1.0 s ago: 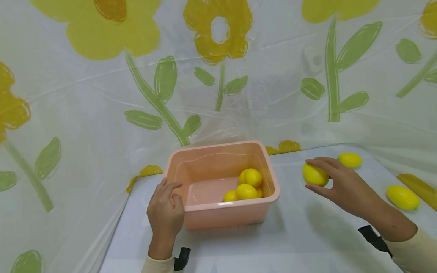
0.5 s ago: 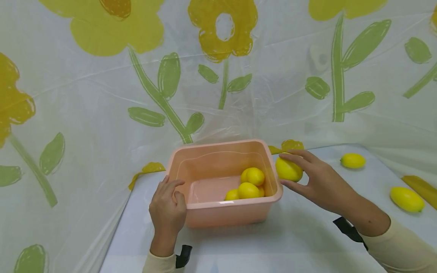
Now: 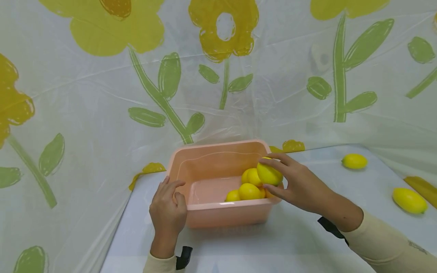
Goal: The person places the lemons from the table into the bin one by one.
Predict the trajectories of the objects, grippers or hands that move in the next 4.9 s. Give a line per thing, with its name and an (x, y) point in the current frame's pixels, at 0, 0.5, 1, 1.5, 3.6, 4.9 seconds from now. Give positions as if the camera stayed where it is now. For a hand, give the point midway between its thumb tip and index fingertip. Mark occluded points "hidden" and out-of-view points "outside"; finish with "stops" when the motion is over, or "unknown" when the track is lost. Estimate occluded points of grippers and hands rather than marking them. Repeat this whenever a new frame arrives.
yellow lemon: (270, 173) (255, 178) (252, 181) (256, 183) (239, 184) (237, 190)
right hand: (262, 177) (248, 181) (246, 185) (250, 186) (235, 190) (232, 185)

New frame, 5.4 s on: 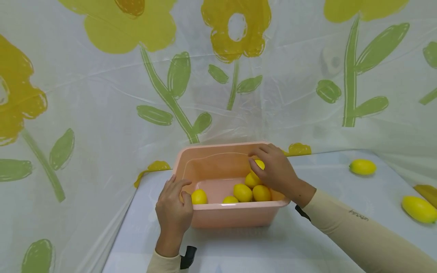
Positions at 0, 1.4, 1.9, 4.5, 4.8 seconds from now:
yellow lemon: (420, 209) (420, 209) (420, 209) (400, 207) (388, 204)
right hand: (248, 161) (348, 186) (379, 192) (394, 207) (382, 202)

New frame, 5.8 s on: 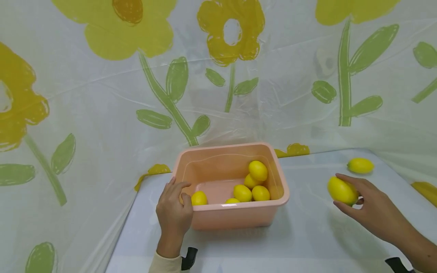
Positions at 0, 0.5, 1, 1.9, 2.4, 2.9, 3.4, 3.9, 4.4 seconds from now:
yellow lemon: (343, 190) (333, 186) (321, 182) (299, 180) (278, 178) (258, 182) (252, 186) (254, 190) (254, 189)
right hand: (335, 191) (327, 188) (314, 185) (293, 183) (272, 181) (252, 186) (247, 191) (253, 193) (253, 190)

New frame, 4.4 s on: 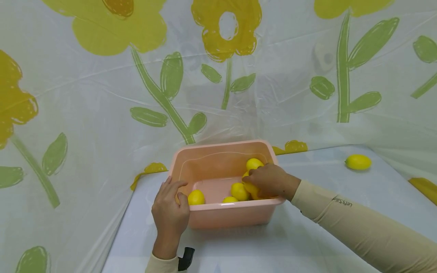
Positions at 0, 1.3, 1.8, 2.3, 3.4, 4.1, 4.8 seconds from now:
right hand: (251, 189) (243, 183) (246, 166) (279, 160) (343, 158) (357, 163) (360, 166)

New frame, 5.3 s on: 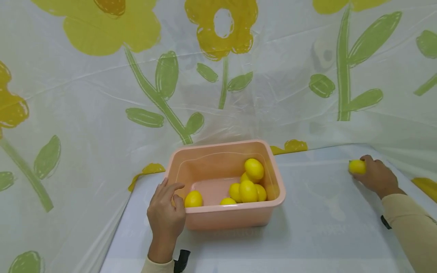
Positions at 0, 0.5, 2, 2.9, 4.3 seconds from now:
yellow lemon with green tip: (358, 167) (351, 166) (281, 170) (254, 179) hidden
right hand: (361, 169) (350, 166) (280, 169) (252, 179) unknown

